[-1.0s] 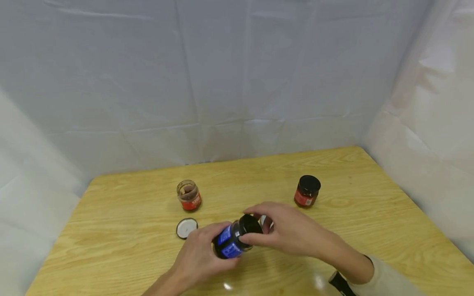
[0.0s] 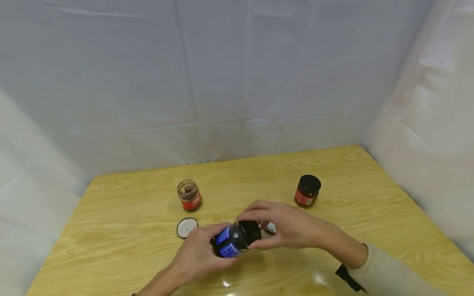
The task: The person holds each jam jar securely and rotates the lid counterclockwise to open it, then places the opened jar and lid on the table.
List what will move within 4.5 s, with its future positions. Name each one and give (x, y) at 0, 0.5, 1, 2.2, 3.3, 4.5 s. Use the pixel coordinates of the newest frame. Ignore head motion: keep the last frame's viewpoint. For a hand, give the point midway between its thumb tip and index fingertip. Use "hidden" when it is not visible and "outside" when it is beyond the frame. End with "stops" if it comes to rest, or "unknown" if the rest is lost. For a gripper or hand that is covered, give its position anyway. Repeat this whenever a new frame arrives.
right hand: (237, 231) (236, 219) (234, 228) (234, 235) (236, 227) (235, 235)

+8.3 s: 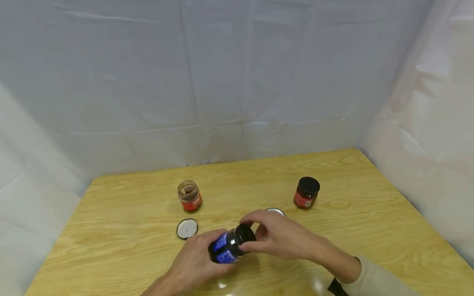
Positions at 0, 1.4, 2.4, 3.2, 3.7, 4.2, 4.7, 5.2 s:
blue-labeled jam jar: (226, 247) (226, 249) (225, 238) (221, 229) (219, 222) (219, 214) (223, 208) (225, 205)
black jar lid with white lining: (246, 236) (247, 242) (250, 230) (253, 230) (249, 227) (245, 222) stops
left hand: (228, 245) (229, 248) (224, 239) (221, 228) (219, 220) (218, 214) (220, 209) (222, 205)
right hand: (234, 234) (234, 243) (239, 229) (242, 227) (239, 223) (235, 219) stops

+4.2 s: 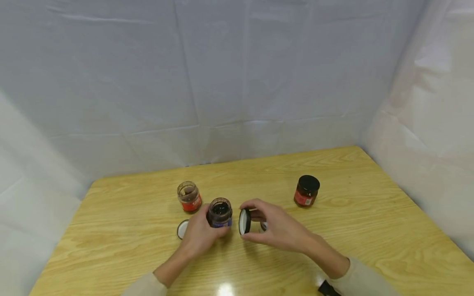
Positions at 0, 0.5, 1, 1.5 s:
blue-labeled jam jar: (219, 215) (223, 208) (225, 205) (225, 204)
left hand: (219, 214) (220, 209) (222, 206) (222, 205)

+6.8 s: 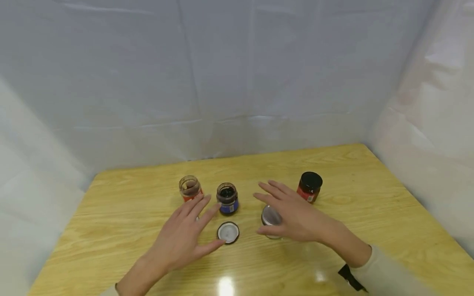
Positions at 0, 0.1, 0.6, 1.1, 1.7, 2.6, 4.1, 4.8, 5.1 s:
left hand: (217, 220) (221, 221) (238, 229) (248, 237) (250, 239) (256, 221) (270, 221) stops
right hand: (249, 209) (255, 208) (273, 212) (278, 217) (282, 218) unknown

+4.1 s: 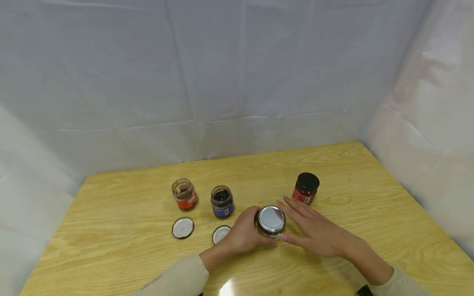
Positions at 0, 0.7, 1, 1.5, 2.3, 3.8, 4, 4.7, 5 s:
white-labeled jar with silver lid: (270, 224) (270, 224) (271, 223) (272, 218) (263, 217) (264, 225) stops
left hand: (264, 224) (265, 223) (265, 221) (265, 215) (258, 215) (261, 224) stops

